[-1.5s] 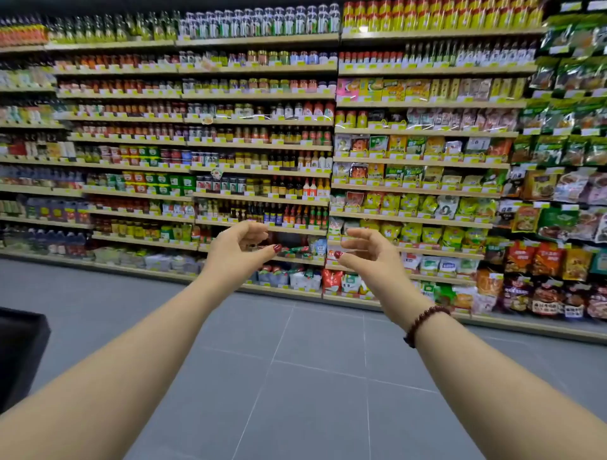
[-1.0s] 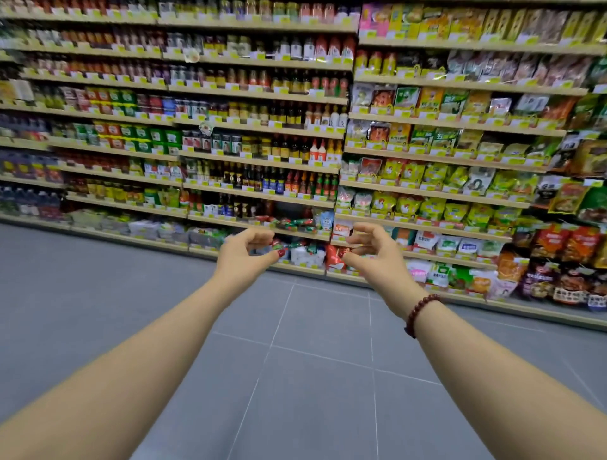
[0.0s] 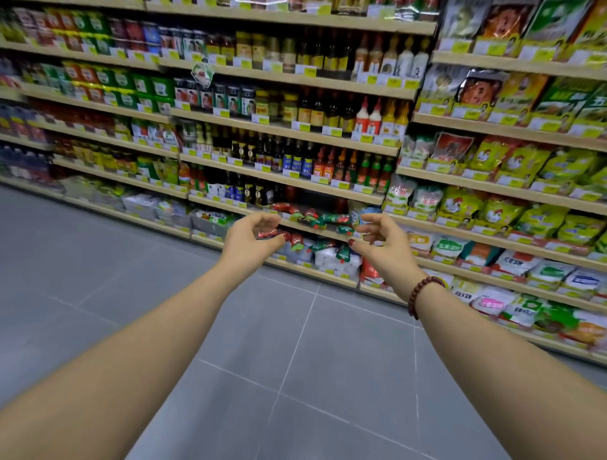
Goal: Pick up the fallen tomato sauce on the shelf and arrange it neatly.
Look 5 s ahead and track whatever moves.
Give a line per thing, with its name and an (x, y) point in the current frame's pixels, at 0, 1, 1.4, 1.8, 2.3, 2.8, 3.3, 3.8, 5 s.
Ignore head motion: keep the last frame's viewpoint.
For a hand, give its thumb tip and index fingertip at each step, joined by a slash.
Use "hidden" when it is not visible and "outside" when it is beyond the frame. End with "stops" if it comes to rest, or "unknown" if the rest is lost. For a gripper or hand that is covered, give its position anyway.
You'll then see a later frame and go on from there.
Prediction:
green ketchup pouch with red cap: (334, 219) (334, 219) (334, 219) (334, 219) (334, 219) (334, 219) (334, 219) (329, 219) (328, 208)
left hand: (285, 236)/(281, 220) (291, 160)/(290, 153) (294, 163)/(294, 158) (295, 183)/(296, 179) (307, 206)/(307, 199) (311, 204)/(311, 197) (309, 208)/(310, 201) (310, 206)/(312, 201) (319, 200)/(321, 203)
right hand: (352, 238)/(360, 216) (321, 161)/(325, 152) (314, 166)/(317, 159) (310, 184)/(314, 179) (322, 209)/(327, 203) (325, 207)/(330, 201) (322, 216)/(325, 209) (323, 219)/(323, 213) (326, 210)/(328, 205)

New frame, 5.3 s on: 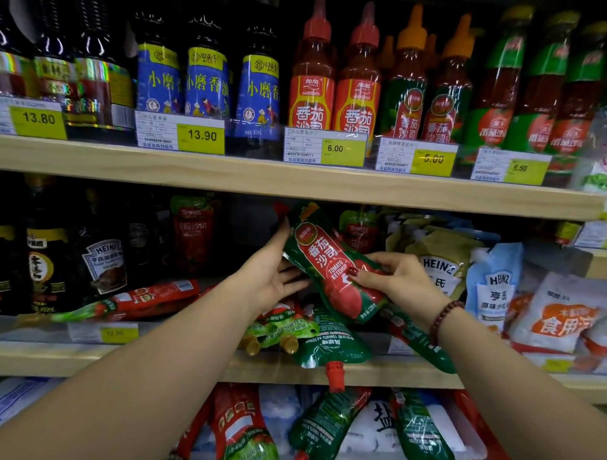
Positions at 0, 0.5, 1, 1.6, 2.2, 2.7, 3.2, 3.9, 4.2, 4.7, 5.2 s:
green ketchup pouch with red cap: (332, 266) (298, 250) (300, 244) (303, 247) (301, 246) (304, 248) (305, 247) (305, 232) stops
red ketchup pouch with green top: (359, 230) (359, 230) (359, 230) (359, 230) (359, 230) (359, 230) (359, 230) (364, 249) (367, 251) (367, 257) (347, 252)
left hand: (299, 221)/(304, 240) (305, 261)/(293, 239) (307, 258)/(294, 237) (303, 269)/(297, 246) (304, 233)/(303, 234) (306, 233)/(301, 237) (298, 224)/(292, 228) (356, 238)/(335, 211) (363, 248)/(347, 226) (358, 248)/(352, 231) (327, 222)/(317, 214)
right hand: (348, 275)/(350, 262) (329, 275)/(328, 266) (328, 308)/(324, 304) (331, 307)/(324, 300) (331, 308)/(323, 300) (329, 308)/(321, 300) (331, 308)/(324, 305) (331, 307)/(326, 301) (333, 307)/(326, 298) (332, 306)/(326, 303) (332, 302)/(333, 297)

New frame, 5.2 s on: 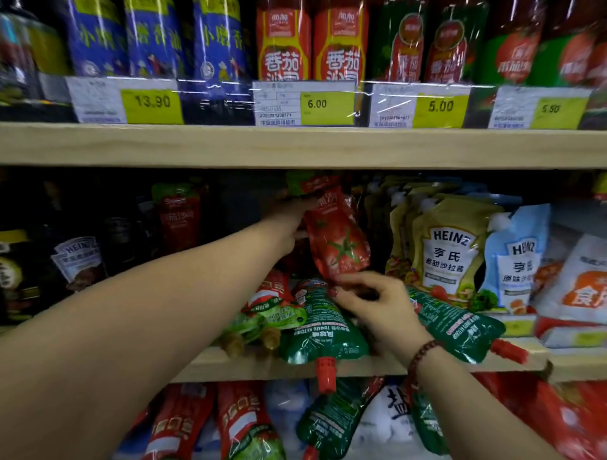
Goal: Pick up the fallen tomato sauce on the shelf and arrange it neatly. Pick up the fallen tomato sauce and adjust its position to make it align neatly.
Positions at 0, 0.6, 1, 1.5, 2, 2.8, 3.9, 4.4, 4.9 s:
red ketchup pouch with green top: (332, 228) (291, 244) (230, 256) (168, 236) (190, 221) (191, 234) (200, 225) (146, 223) (101, 224)
red ketchup pouch with green top: hidden hidden hidden (106, 294) (113, 293) (104, 292) (96, 285) (99, 293) (25, 333)
left hand: (321, 199)/(311, 190) (288, 209)/(280, 206) (237, 215)/(236, 213) (141, 299)/(150, 267) (140, 308)/(151, 280) (137, 308)/(140, 282) (134, 303)/(137, 277) (133, 302)/(143, 280) (70, 285)/(81, 284)
right hand: (330, 288)/(332, 282) (299, 242)/(310, 243) (242, 255)/(261, 250) (194, 235)/(215, 228) (203, 226)/(222, 216) (212, 250)/(216, 233) (225, 238)/(224, 224) (182, 245)/(185, 232) (81, 305)/(99, 278)

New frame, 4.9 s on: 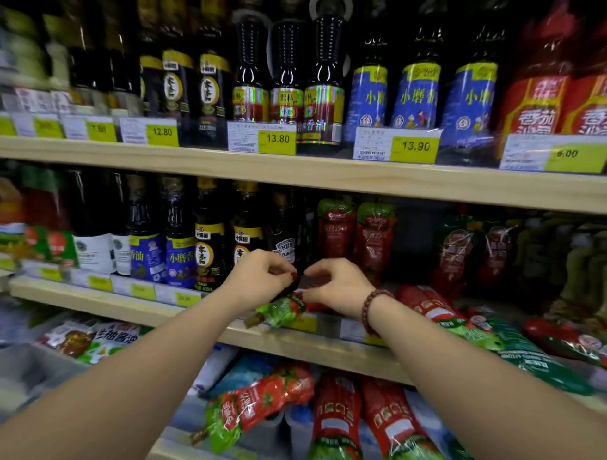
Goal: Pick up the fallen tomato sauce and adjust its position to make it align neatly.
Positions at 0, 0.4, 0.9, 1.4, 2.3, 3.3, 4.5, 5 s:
red ketchup pouch with green top: (289, 307) (299, 304) (317, 271) (326, 267) (332, 266) (333, 247) stops
red ketchup pouch with green top: (385, 313) (385, 313) (385, 313) (385, 313) (385, 313) (385, 313) (409, 312) (413, 296)
left hand: (292, 276)/(298, 276) (275, 275)/(281, 275) (278, 277)/(277, 264) (330, 294)/(307, 251) (333, 292)/(323, 232) (334, 261)/(323, 219) (363, 311)/(366, 318) (394, 302)/(381, 259)
right hand: (299, 293)/(303, 273) (294, 314)/(286, 289) (329, 251)/(326, 268) (336, 250)/(334, 260) (345, 317)/(347, 311) (344, 338)/(349, 330) (434, 350)/(417, 305) (428, 274)/(418, 272)

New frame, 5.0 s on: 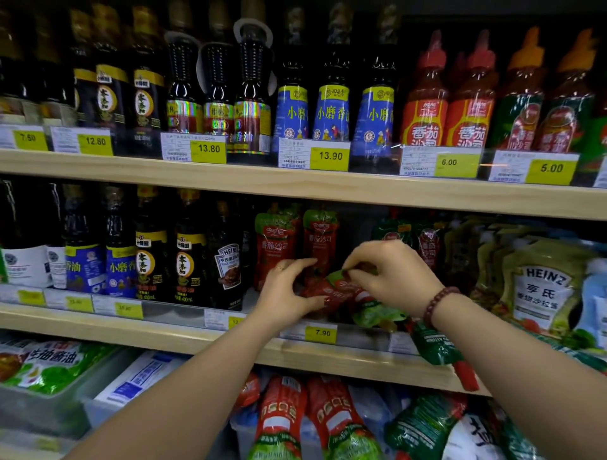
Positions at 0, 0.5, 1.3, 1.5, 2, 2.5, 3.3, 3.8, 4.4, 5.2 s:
red ketchup pouch with green top: (334, 289) (305, 272) (319, 267) (319, 266) (322, 260) (321, 258) stops
red ketchup pouch with green top: (375, 308) (375, 308) (375, 308) (375, 308) (375, 308) (375, 308) (362, 303) (366, 288) (350, 279) (281, 262)
left hand: (326, 298)/(316, 260) (303, 276)/(305, 279) (318, 294)/(309, 267) (316, 295)/(301, 234) (318, 283)/(320, 232) (316, 283)/(318, 229) (322, 312)/(316, 323) (338, 309)/(330, 270) (351, 298)/(347, 278) (263, 307)/(251, 318)
right hand: (348, 269)/(340, 268) (313, 298)/(331, 269) (324, 357)/(344, 346) (326, 352)/(345, 345) (328, 350)/(341, 341) (323, 351)/(340, 345) (382, 332)/(380, 327) (374, 261)/(370, 251) (346, 290)/(354, 275) (282, 270)/(287, 258)

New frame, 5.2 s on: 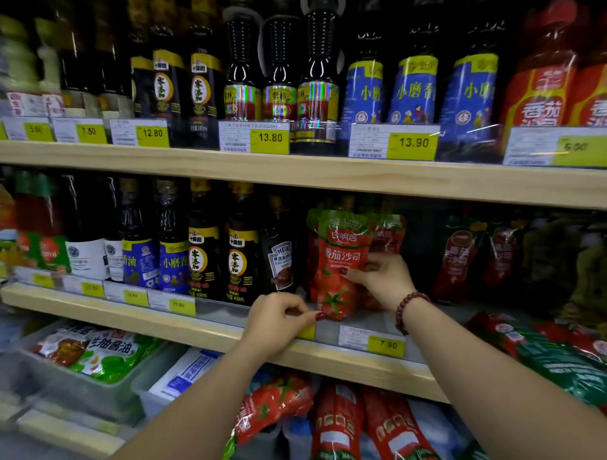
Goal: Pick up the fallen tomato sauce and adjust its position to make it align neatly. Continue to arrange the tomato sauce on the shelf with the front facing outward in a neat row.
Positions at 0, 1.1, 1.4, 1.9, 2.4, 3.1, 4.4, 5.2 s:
red ketchup pouch with green top: (340, 264) (324, 262) stops
green ketchup pouch with red cap: (541, 359) (541, 359) (563, 369) (566, 368) (495, 300) (469, 293) (491, 261) (536, 278)
left hand: (320, 311)/(308, 323) (320, 309)/(314, 314) (442, 328)/(432, 298) (515, 359)/(522, 321) (479, 287)/(484, 290) (378, 329)/(375, 336) (494, 289)/(475, 253) (536, 311)/(527, 280)
right hand: (340, 272)/(344, 258) (420, 285)/(421, 262) (530, 337)/(520, 321) (544, 334)/(530, 333) (493, 318)/(489, 290) (464, 310)/(472, 289) (486, 353)/(518, 366) (482, 345)/(513, 360)

